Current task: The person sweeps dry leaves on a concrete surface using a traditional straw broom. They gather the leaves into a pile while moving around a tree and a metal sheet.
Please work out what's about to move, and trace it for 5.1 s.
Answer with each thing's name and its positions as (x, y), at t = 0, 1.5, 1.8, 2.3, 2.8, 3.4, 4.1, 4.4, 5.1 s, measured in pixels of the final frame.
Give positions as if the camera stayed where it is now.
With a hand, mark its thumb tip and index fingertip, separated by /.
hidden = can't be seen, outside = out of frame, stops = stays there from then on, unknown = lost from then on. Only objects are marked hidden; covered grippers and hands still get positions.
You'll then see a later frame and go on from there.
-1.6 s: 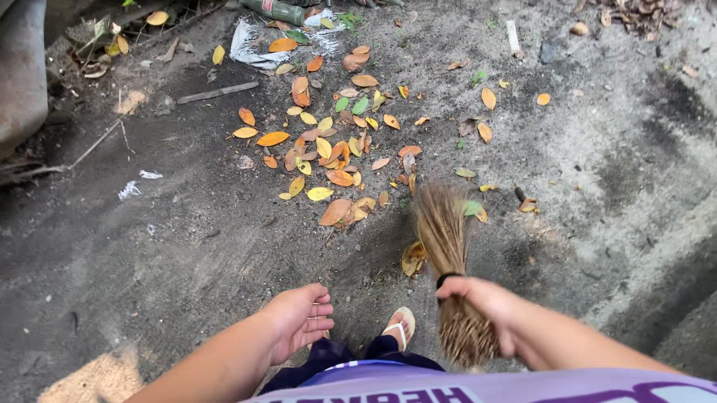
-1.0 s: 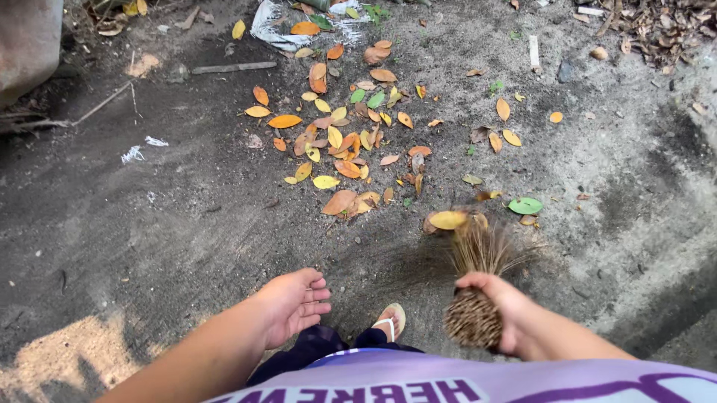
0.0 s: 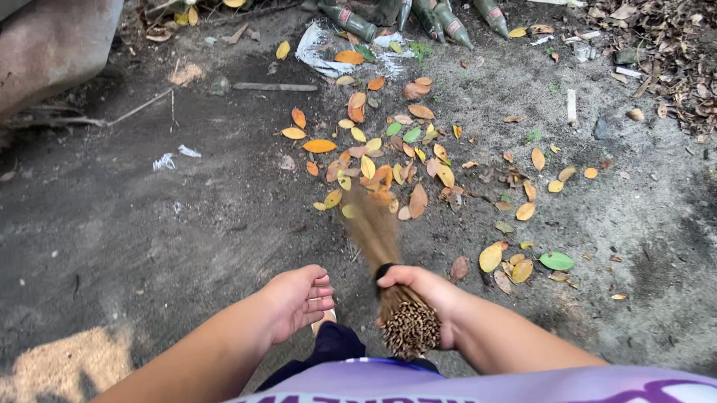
straw broom with black band: (389, 271) (350, 114) (282, 143) (307, 143) (304, 137) (291, 105) (206, 48) (200, 41) outside
pile of yellow and orange dry leaves: (383, 157) (377, 76) (364, 87) (365, 110) (359, 110) (349, 88) outside stops
left hand: (322, 272)/(327, 284) (249, 180)/(258, 191) (243, 178)/(253, 191) (231, 191)/(237, 204) (200, 214)/(210, 226) (193, 155)/(201, 168) (161, 101)/(168, 112) (144, 98)/(152, 110) (124, 64)/(131, 74)
right hand: (385, 281)/(382, 298) (333, 123)/(326, 136) (294, 134)/(293, 147) (285, 147)/(281, 159) (306, 125)/(306, 138) (303, 92)/(302, 106) (216, 36)/(213, 51) (198, 30)/(197, 41) outside

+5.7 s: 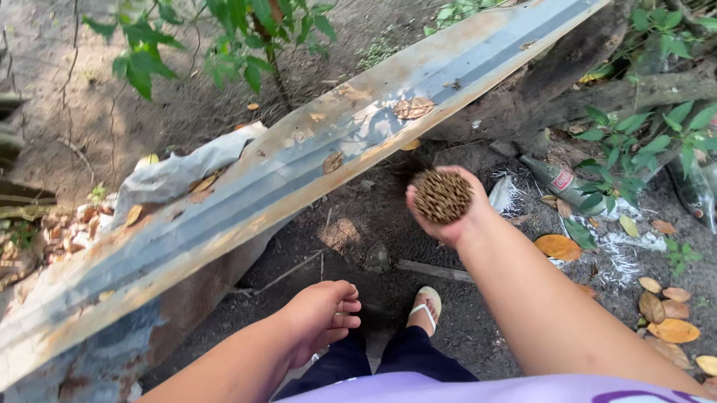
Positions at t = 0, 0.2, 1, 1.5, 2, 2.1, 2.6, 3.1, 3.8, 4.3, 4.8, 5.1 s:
straw broom with black band: (435, 193) (437, 173) (437, 183) (469, 229) (505, 237) (521, 221) (488, 214) (550, 310) (605, 254) (613, 244) (646, 242) (658, 265)
pile of yellow and orange dry leaves: (669, 322) (669, 322) (669, 322) (669, 322) (669, 322) (669, 322) (669, 322) (669, 322) (669, 322) (669, 322) (669, 322) outside
left hand: (351, 293)/(353, 303) (336, 275)/(339, 285) (341, 238)/(340, 252) (377, 245)/(373, 258) (414, 251)/(410, 266) (422, 251)/(416, 264) (423, 243)/(419, 257) (430, 233)/(422, 246) (474, 240)/(464, 252) (482, 237)/(470, 247) (473, 233)/(461, 247) (481, 232)/(468, 246)
right hand: (441, 169)/(427, 174) (451, 157)/(432, 151) (456, 162)/(442, 166) (485, 209)/(470, 215) (519, 226)/(498, 229) (537, 210)/(520, 213) (504, 196)/(488, 200) (566, 306)/(536, 307) (630, 251)/(604, 260) (628, 237)/(609, 244) (633, 233)/(613, 238) (713, 268)/(696, 265)

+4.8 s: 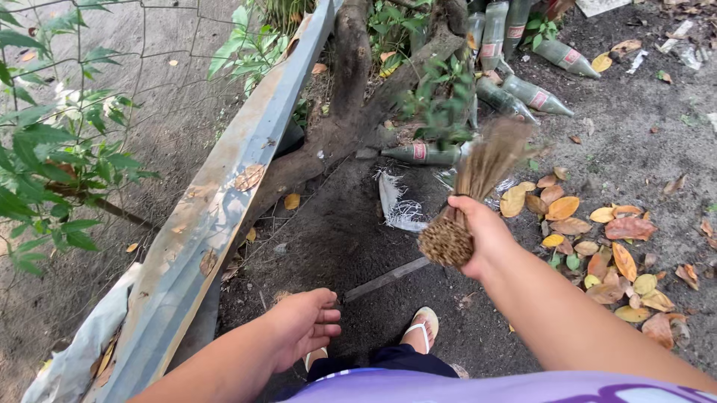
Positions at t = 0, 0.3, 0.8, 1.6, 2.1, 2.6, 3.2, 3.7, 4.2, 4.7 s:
straw broom with black band: (468, 199) (495, 199) (501, 227) (566, 259) (535, 299) (661, 281) outside outside (579, 277) outside
pile of yellow and orange dry leaves: (599, 249) (578, 249) (636, 238) (636, 238) (636, 238) (636, 238) (636, 238) (647, 268) (652, 273) (638, 255)
left hand: (333, 295)/(337, 307) (339, 290)/(343, 301) (393, 278)/(392, 291) (416, 265)/(415, 277) (407, 258)/(405, 272) (435, 249)/(428, 263) (495, 286)/(483, 298) (537, 263)/(520, 270) (534, 228)/(516, 236) (591, 232)/(570, 243)
right hand: (454, 199)/(447, 209) (528, 179)/(517, 183) (527, 218)/(507, 233) (587, 246)/(575, 256) (568, 299)/(543, 311) (636, 305)/(624, 311) (551, 394)/(526, 398) outside (565, 296)/(547, 298) (628, 396)/(609, 397)

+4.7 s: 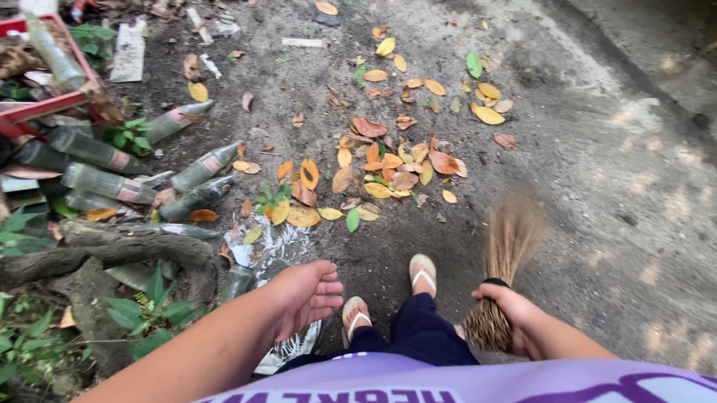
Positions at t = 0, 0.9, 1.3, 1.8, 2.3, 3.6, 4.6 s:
straw broom with black band: (501, 274) (588, 204) (484, 173) (619, 187) (485, 136) (651, 118) (599, 98)
pile of yellow and orange dry leaves: (375, 170) (375, 170) (361, 150) (369, 101) (378, 88) (308, 167) (308, 167)
left hand: (333, 269)/(338, 280) (428, 200)/(427, 213) (455, 187)/(453, 202) (438, 148)/(439, 165) (434, 130)/(430, 147) (519, 89)/(514, 104) (500, 88)/(498, 103)
right hand: (475, 293)/(474, 302) (564, 228)/(563, 229) (528, 205)/(499, 200) (596, 202)/(595, 213) (541, 176)/(514, 171) (654, 145)/(651, 144) (599, 126)/(597, 132)

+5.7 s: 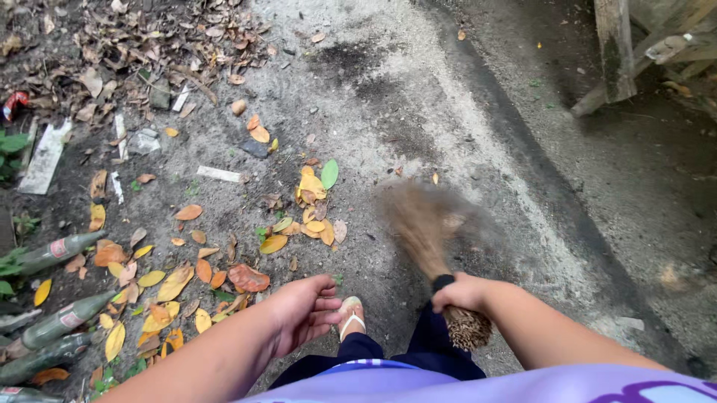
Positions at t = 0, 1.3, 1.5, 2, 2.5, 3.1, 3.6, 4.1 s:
straw broom with black band: (437, 269) (464, 193) (536, 188) (517, 158) (709, 148) outside outside outside
left hand: (330, 283)/(336, 294) (408, 180)/(408, 189) (404, 159)/(405, 168) (416, 120)/(415, 127) (473, 113)/(469, 122) (543, 148)/(535, 162) (540, 164)/(532, 181) (514, 167)/(505, 185)
right hand: (435, 308)/(448, 289) (501, 251)/(487, 229) (563, 234)/(563, 223) (516, 175)/(518, 185) (677, 141)/(672, 167) outside outside outside

